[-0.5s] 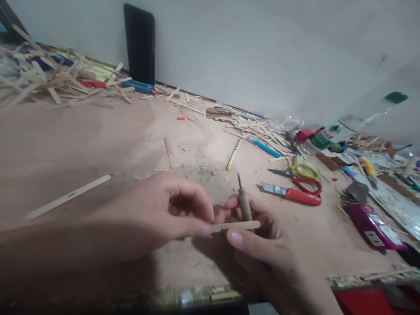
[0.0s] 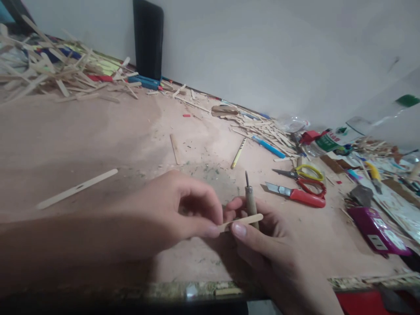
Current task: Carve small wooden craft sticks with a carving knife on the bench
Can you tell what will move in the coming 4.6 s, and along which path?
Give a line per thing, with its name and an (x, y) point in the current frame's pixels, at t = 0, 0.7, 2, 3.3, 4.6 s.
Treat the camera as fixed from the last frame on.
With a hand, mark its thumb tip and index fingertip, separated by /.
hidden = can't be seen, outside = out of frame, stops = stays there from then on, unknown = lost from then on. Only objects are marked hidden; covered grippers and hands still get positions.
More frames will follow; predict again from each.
carving knife with olive wooden handle: (252, 210) (287, 230) (265, 234) (256, 224) (269, 236)
wooden craft stick: (230, 226) (211, 227) (213, 230) stops
left hand: (222, 232)/(217, 233) (198, 216)/(198, 231) (201, 220)/(194, 235) stops
right hand: (232, 219)/(227, 211) (285, 212)/(281, 203) (232, 222)/(235, 226) (225, 217)/(233, 236) (233, 227)/(233, 228)

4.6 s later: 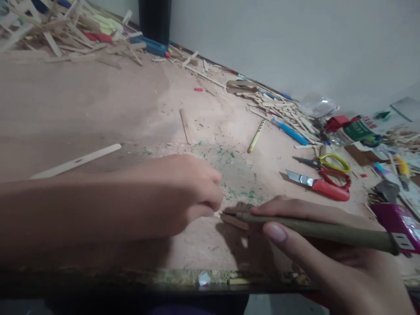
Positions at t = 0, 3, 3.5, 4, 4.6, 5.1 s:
carving knife with olive wooden handle: (305, 229) (269, 231) (263, 230) (262, 234) (260, 231) (263, 239)
left hand: (211, 203)/(203, 218) (210, 202)/(199, 219) (208, 200)/(194, 218) (206, 198)/(196, 217) stops
right hand: (254, 215)/(254, 216) (267, 231)/(258, 230) (267, 225)/(246, 230) (260, 222)/(263, 259) (268, 237)/(243, 240) (258, 225)/(272, 272)

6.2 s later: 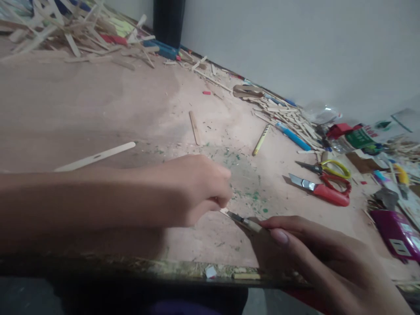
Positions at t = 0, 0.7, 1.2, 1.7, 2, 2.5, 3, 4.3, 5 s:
carving knife with olive wooden handle: (262, 231) (263, 232) (246, 219) (234, 214) stops
wooden craft stick: (226, 212) (224, 212) (220, 207) (213, 200) (211, 199) (212, 196) (210, 197) stops
left hand: (213, 201)/(205, 216) (213, 200)/(204, 215) (208, 197)/(195, 213) (207, 192)/(193, 209) (207, 193)/(195, 207) (206, 191)/(194, 205) (203, 191)/(194, 205) (214, 195)/(194, 192) (206, 194)/(195, 195)
right hand: (268, 227)/(253, 227) (267, 225)/(249, 230) (248, 224)/(228, 222) (239, 225)/(224, 228) (237, 222)/(221, 216) (230, 223)/(229, 214) (234, 222)/(231, 220) (229, 227)/(229, 217) (230, 223)/(225, 219)

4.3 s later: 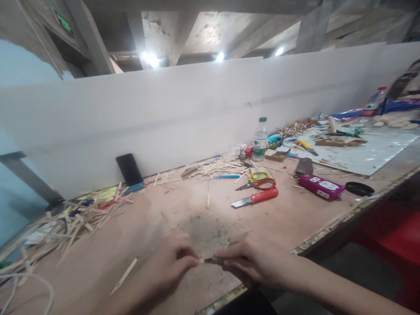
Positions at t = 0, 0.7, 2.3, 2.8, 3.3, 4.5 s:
carving knife with olive wooden handle: (219, 261) (219, 262) (221, 242) (221, 243) (222, 238) (235, 245)
wooden craft stick: (201, 261) (202, 262) (199, 250) (199, 250) (199, 250) (209, 255)
right hand: (217, 274)/(221, 267) (215, 270)/(221, 271) (220, 251)/(224, 247) (220, 249)/(225, 249) (221, 248)/(227, 248) (235, 246)/(227, 244)

